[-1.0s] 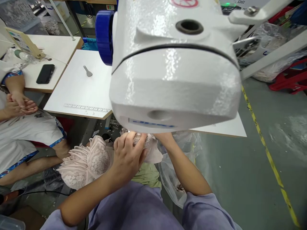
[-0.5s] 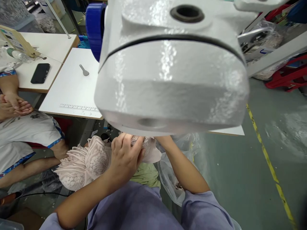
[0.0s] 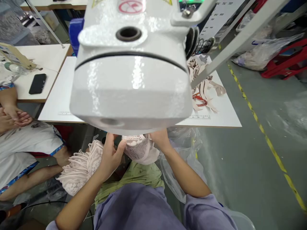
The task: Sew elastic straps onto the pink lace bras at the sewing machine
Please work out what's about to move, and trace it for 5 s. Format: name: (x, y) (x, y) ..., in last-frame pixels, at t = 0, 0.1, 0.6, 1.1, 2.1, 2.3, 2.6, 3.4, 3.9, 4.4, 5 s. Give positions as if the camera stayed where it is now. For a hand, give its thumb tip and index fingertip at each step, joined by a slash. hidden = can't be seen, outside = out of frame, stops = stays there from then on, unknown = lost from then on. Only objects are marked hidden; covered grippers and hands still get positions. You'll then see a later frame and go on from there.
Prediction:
pink lace bra: (141, 149) (139, 148) (135, 148) (137, 145) (127, 163) (131, 162) (126, 161) (132, 159) (123, 156) (125, 164) (120, 157)
pink elastic strap: hidden hidden hidden hidden (69, 138) (81, 148) (110, 157) (119, 175) (125, 186) (126, 197) hidden
left hand: (123, 140)/(121, 128) (123, 139)/(125, 130) (134, 142)/(123, 131) (138, 142)/(124, 135) (39, 122)/(41, 125) (45, 128)/(51, 132) (112, 154)/(114, 157) (135, 174)/(146, 169) (132, 169)/(128, 180) (133, 177)/(133, 178) (128, 165)/(130, 164)
right hand: (145, 119)/(144, 116) (146, 123)/(145, 119) (143, 135)/(143, 130) (144, 139)/(144, 131) (157, 171)/(154, 172) (160, 159)/(160, 154) (137, 161)/(136, 159) (140, 155)/(141, 155) (133, 172)/(135, 164) (140, 174)/(142, 171) (133, 166)/(130, 164)

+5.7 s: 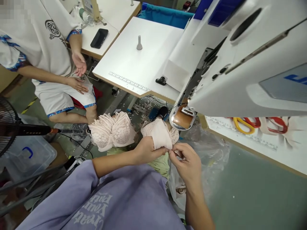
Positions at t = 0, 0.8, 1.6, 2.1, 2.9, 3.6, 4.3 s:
pink lace bra: (158, 134) (163, 132) (166, 133) (170, 134) (170, 134) (167, 111) (166, 109)
left hand: (167, 149)/(164, 153) (170, 144)/(164, 147) (172, 143)/(162, 147) (174, 148)/(168, 148) (179, 142)/(168, 144) (168, 138)/(179, 115) (168, 129)/(184, 120)
right hand: (171, 150)/(171, 152) (172, 147)/(171, 148) (175, 147)/(173, 147) (179, 151)/(182, 151) (178, 144)/(173, 145) (200, 124)/(204, 129) (194, 121)/(187, 119)

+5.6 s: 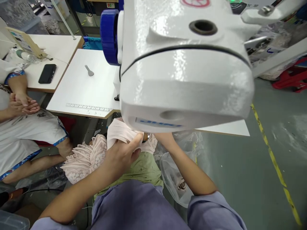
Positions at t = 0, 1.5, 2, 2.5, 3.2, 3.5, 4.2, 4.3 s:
pink lace bra: (123, 134) (125, 135) (136, 150) (134, 158) (134, 152) (139, 152) (137, 152) (136, 152)
red and yellow scissors: (191, 113) (191, 113) (191, 113) (191, 113) (191, 113) (191, 113) (196, 140) (173, 179)
left hand: (137, 148)/(141, 134) (139, 147)/(137, 130) (152, 172)/(146, 151) (140, 156)/(132, 164) (137, 152)/(138, 158) (137, 150)/(132, 158) (135, 148)/(133, 156) (135, 149)/(133, 156)

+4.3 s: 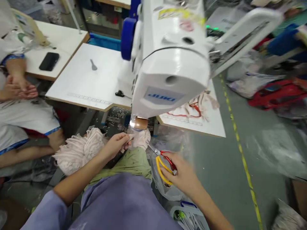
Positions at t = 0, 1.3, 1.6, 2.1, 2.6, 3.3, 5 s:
pink lace bra: (132, 139) (128, 140) (129, 140) (130, 138) (130, 140) (132, 143) (125, 126)
red and yellow scissors: (162, 163) (144, 158) (148, 160) (159, 154) (189, 112) stops
left hand: (132, 136)/(129, 143) (128, 138)/(125, 147) (130, 140)/(128, 148) (129, 138)/(126, 147) (135, 147)/(134, 154) (138, 194)/(141, 143) (133, 142)/(136, 125)
right hand: (164, 164)/(163, 154) (144, 159)/(142, 151) (148, 162)/(144, 153) (156, 151)/(156, 145) (139, 148)/(134, 147) (149, 133)/(145, 136) (152, 111)/(150, 109)

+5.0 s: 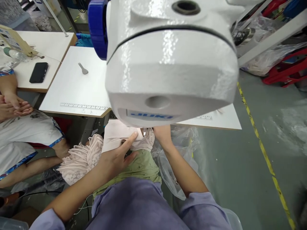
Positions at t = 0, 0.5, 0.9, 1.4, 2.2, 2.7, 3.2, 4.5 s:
pink lace bra: (122, 135) (122, 135) (126, 136) (132, 142) (145, 170) (141, 166) (169, 176) (143, 191)
pink elastic strap: hidden hidden hidden (154, 145) (149, 174) (166, 156) (195, 160) hidden
left hand: (134, 152)/(134, 133) (135, 151)/(137, 133) (138, 151)/(140, 133) (146, 165)/(139, 144) (144, 174)/(147, 172) (136, 168)/(140, 172) (128, 155)/(130, 146) (136, 163)/(134, 164)
right hand: (151, 115)/(148, 112) (153, 124)/(150, 123) (154, 132)/(151, 132) (146, 142)/(146, 138) (153, 174)/(155, 178) (154, 172)/(155, 176) (213, 176)/(193, 171) (150, 203)/(152, 202)

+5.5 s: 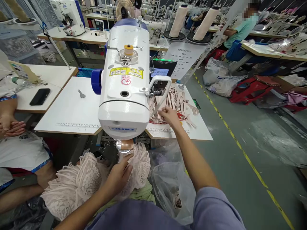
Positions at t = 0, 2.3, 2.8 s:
pink lace bra: (134, 169) (125, 163) (127, 160)
left hand: (132, 166)/(135, 159) (125, 149)/(130, 147) (123, 150)/(128, 147)

